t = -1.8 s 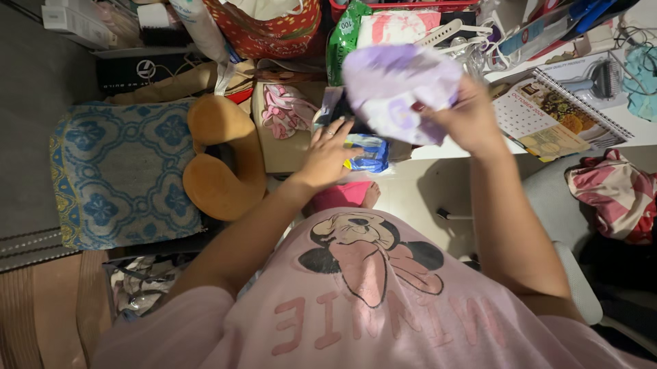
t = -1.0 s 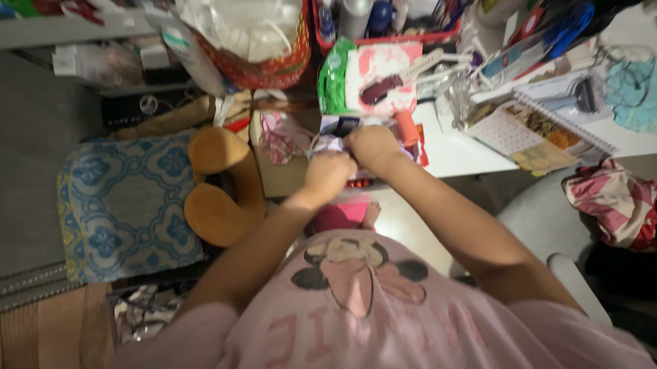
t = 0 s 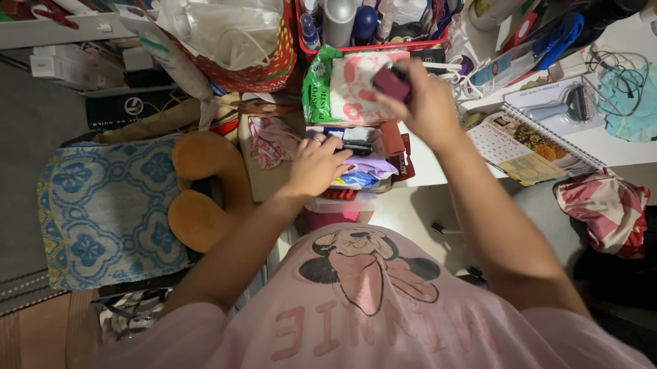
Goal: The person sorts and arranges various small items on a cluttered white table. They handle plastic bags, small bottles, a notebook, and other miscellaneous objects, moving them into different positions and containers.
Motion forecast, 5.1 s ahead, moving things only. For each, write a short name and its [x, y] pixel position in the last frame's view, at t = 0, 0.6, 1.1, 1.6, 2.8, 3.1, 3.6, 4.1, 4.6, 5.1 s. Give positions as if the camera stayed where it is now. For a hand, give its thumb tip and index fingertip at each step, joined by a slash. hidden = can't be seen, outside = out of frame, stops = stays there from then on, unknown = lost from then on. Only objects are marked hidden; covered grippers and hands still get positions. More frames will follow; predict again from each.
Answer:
maroon watch with white strap: [392, 84] [349, 149] [310, 169] stops
folded pink and white plastic bag: [365, 88] [385, 89] [346, 93] [480, 64] [427, 73] [469, 97] [411, 61] [524, 22] [486, 31] [331, 124]
green packet of plastic gloves: [322, 86] [322, 86] [322, 86] [365, 93] [394, 54] [437, 74] [379, 81] [468, 47] [464, 47] [379, 124]
black pouch with white tag: hidden hidden hidden hidden hidden [343, 109] [343, 109] [337, 101] [298, 98] [257, 111]
left hand: [348, 169]/[350, 155] [361, 95]/[343, 85] [317, 101]/[316, 79] [336, 96]/[318, 77] [344, 87]/[338, 61] [349, 114]/[329, 70] [384, 79]/[380, 55] [324, 105]/[297, 89] [272, 113]/[263, 92] [231, 128]/[219, 103]
right hand: [374, 104]/[394, 72] [362, 164]/[358, 158] [413, 113]/[424, 91] [483, 85]/[490, 68] [441, 80]/[452, 55] [474, 102]/[502, 68] [411, 107]/[424, 55] [499, 69]/[521, 22] [483, 68]/[491, 31] [342, 106]/[331, 74]

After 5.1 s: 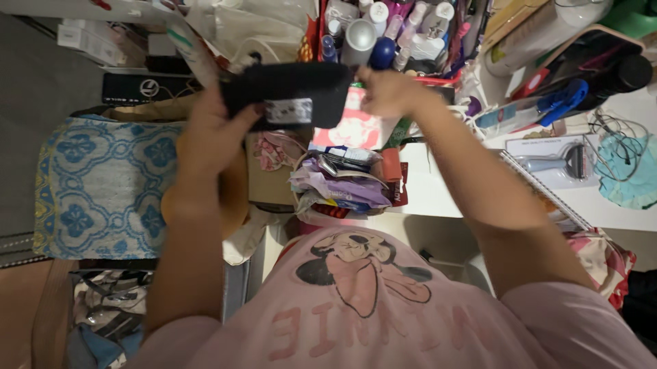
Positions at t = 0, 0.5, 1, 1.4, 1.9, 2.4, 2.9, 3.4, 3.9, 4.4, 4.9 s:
green packet of plastic gloves: [395, 131] [388, 104] stops
black pouch with white tag: [287, 96] [339, 114] [366, 114] [360, 124] [348, 127] [341, 120] [327, 112] [334, 142] stops
left hand: [259, 109]/[252, 82] [315, 116]/[311, 92] [352, 124]/[342, 85] [350, 139]/[341, 104] [331, 148]/[323, 111] [319, 116]/[300, 92] [291, 113]/[287, 96] [270, 170]/[271, 158] [275, 207]/[279, 194] [273, 209]/[280, 199] [291, 216]/[298, 200]
right hand: [365, 107]/[359, 75] [354, 139]/[349, 116] [383, 122]/[388, 96] [362, 141]/[374, 114] [370, 124]/[374, 100] [376, 135]/[376, 109] [386, 155]/[387, 132] [398, 167]/[397, 151] [395, 191]/[387, 188] [410, 201]/[399, 196] [423, 239]/[432, 228]

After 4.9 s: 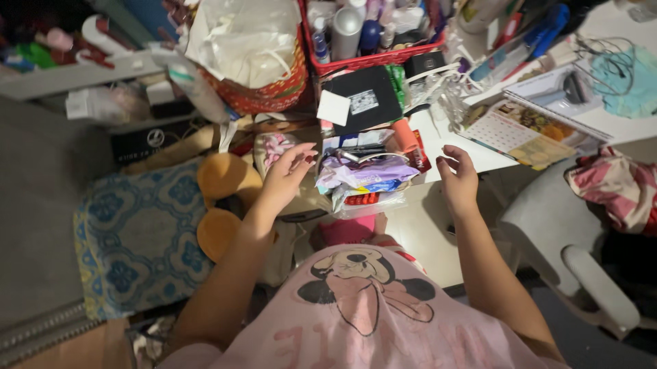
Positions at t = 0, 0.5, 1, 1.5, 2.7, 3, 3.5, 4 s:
folded pink and white plastic bag: hidden hidden hidden hidden outside outside outside [332, 35]
black pouch with white tag: [361, 100] [361, 100] [361, 100] [361, 100] [336, 50] [334, 52] [386, 13] [402, 16]
clear bag of metal clips: [449, 107] [455, 91] [506, 55] [456, 60] [344, 50] [346, 55] [383, 14] [400, 16]
left hand: [309, 162]/[313, 146] [415, 99]/[425, 80] [460, 87]/[456, 61] [428, 71]/[428, 62] [313, 67]/[303, 51] [307, 67]/[298, 57] [299, 49]/[290, 51] [323, 69]/[291, 53]
right hand: [440, 161]/[445, 149] [442, 117]/[449, 88] [522, 67]/[523, 57] [480, 90]/[488, 43] [375, 69]/[365, 50] [370, 68]/[354, 42] [405, 32]/[403, 8] [419, 32]/[421, 10]

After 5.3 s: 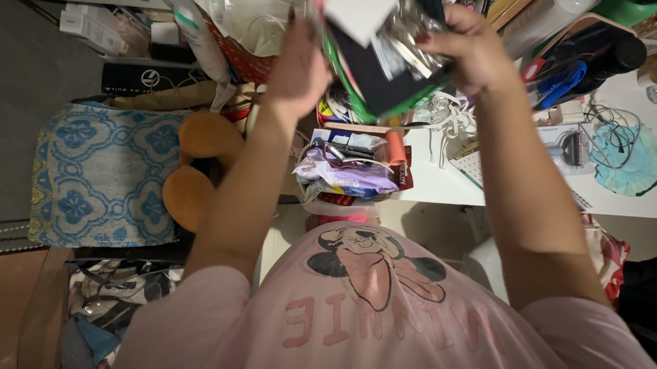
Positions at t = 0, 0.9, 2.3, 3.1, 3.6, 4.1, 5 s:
folded pink and white plastic bag: [344, 64] [282, 55] [255, 64] [271, 54] [266, 57] [261, 56] [258, 45]
green packet of plastic gloves: [364, 97] [328, 131] [313, 133] [316, 128] [312, 129] [311, 129] [309, 120]
black pouch with white tag: [388, 56] [290, 129] [276, 126] [279, 125] [275, 127] [273, 127] [270, 119]
clear bag of metal clips: [407, 43] [294, 135] [281, 134] [285, 133] [281, 134] [279, 134] [278, 127]
white cable: [450, 123] [450, 114] [393, 69] [377, 104] [370, 99] [358, 85] [360, 99]
left hand: [328, 37]/outside [279, 133]/[283, 110] [267, 133]/[255, 104] [271, 132]/[259, 103] [268, 134]/[254, 104] [265, 133]/[254, 105] [264, 124]/[251, 101]
right hand: [428, 48]/[426, 26] [440, 137]/[480, 92] [440, 25]/[437, 10] [398, 134]/[401, 132] [420, 89]/[416, 78] [439, 25]/[434, 18] [382, 139]/[406, 124]

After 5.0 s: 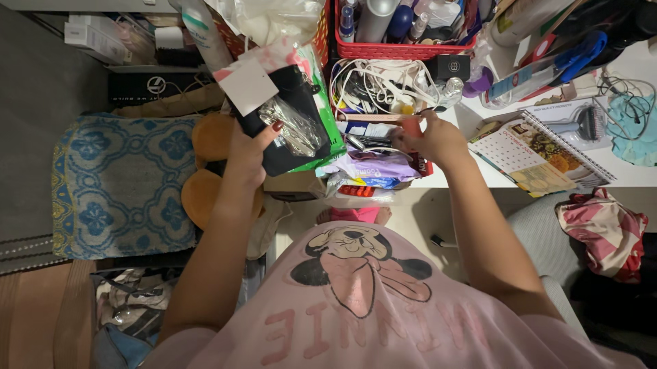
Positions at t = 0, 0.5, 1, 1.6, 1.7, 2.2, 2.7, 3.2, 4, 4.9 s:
maroon watch with white strap: [356, 141] [356, 141] [364, 141] [360, 86] [353, 94] hidden hidden hidden [293, 96] [293, 96]
folded pink and white plastic bag: [275, 53] [271, 53] [269, 62] [272, 66] [276, 66] [437, 34] [513, 87] [533, 106] outside outside
green packet of plastic gloves: [324, 118] [322, 114] [322, 123] [328, 125] [331, 128] [496, 126] [579, 175] [600, 197] outside outside
black pouch with white tag: [284, 119] [281, 116] [280, 126] [285, 127] [288, 129] [436, 114] [509, 153] [533, 167] outside outside
clear bag of metal clips: [293, 127] [289, 120] [288, 132] [294, 134] [297, 137] [456, 128] [542, 168] [560, 180] outside outside
spiral desk calendar: [536, 154] [536, 154] [536, 154] [536, 154] [536, 154] [585, 181] [592, 178] [616, 176] [502, 175] [502, 175]
black bottle with red base: [614, 33] [614, 33] [614, 33] [614, 33] [614, 33] [614, 33] [614, 33] [614, 33] [614, 33] [615, 65]
left hand: [279, 126]/[264, 101] [275, 122]/[259, 96] [276, 131]/[257, 103] [281, 134]/[267, 108] [285, 135]/[270, 108] [402, 120]/[392, 84] [471, 150]/[464, 117] [495, 164]/[487, 137] outside [577, 78]/[619, 21]
right hand: [400, 133]/[425, 116] [390, 148]/[392, 132] [376, 140]/[381, 137] [378, 101]/[375, 80] [384, 109]/[382, 85] [566, 187]/[583, 165] [567, 171]/[565, 159] [588, 180]/[601, 151] outside outside

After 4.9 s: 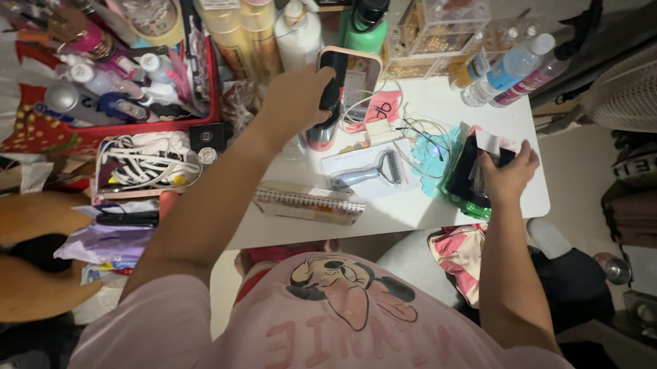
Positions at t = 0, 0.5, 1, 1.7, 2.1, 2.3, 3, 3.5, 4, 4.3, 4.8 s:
folded pink and white plastic bag: [493, 137] [483, 126] stops
green packet of plastic gloves: [464, 190] [444, 185] [444, 185] [444, 185] [444, 185] [444, 185] [444, 185] [444, 185] [444, 185] [444, 185] hidden
black pouch with white tag: [485, 172] [473, 144] stops
clear bag of metal clips: [480, 178] [463, 153] stops
black bottle with red base: [326, 100] [286, 55] [276, 57] [246, 48] stops
clear spray bottle with blue trigger: [295, 146] [295, 146] [295, 146] [281, 117] [268, 91] [264, 96] [256, 105] stops
pink-framed standing mirror: [354, 82] [354, 82] [346, 74] [316, 57] [306, 49] [309, 58] [318, 73] [316, 74] stops
small clear bottle: hidden hidden hidden hidden hidden hidden hidden [390, 134] [400, 165] [399, 156] [465, 51]
white charger with cord: [381, 132] [381, 132] [381, 132] [381, 132] [381, 132] [381, 132] [381, 132] [381, 132] [369, 136] [374, 137] [370, 113]
left hand: [328, 114]/[329, 75] [281, 56]/[292, 31] [266, 58]/[281, 20] [293, 111]/[295, 83] [285, 78]/[291, 54] [278, 81]/[287, 62] [311, 67]/[314, 63] [313, 59]/[316, 48] [351, 161]/[354, 151] [360, 149]/[363, 134] [372, 121]/[376, 109]
right hand: [480, 154]/[527, 141] [391, 101]/[404, 67] [376, 80]/[380, 74] [353, 58]/[353, 53] [347, 59]/[348, 35] [355, 64]/[360, 38] [349, 80]/[348, 79] [384, 146]/[395, 125] [392, 176]/[410, 160] [392, 167]/[404, 147] [437, 70]/[460, 44]

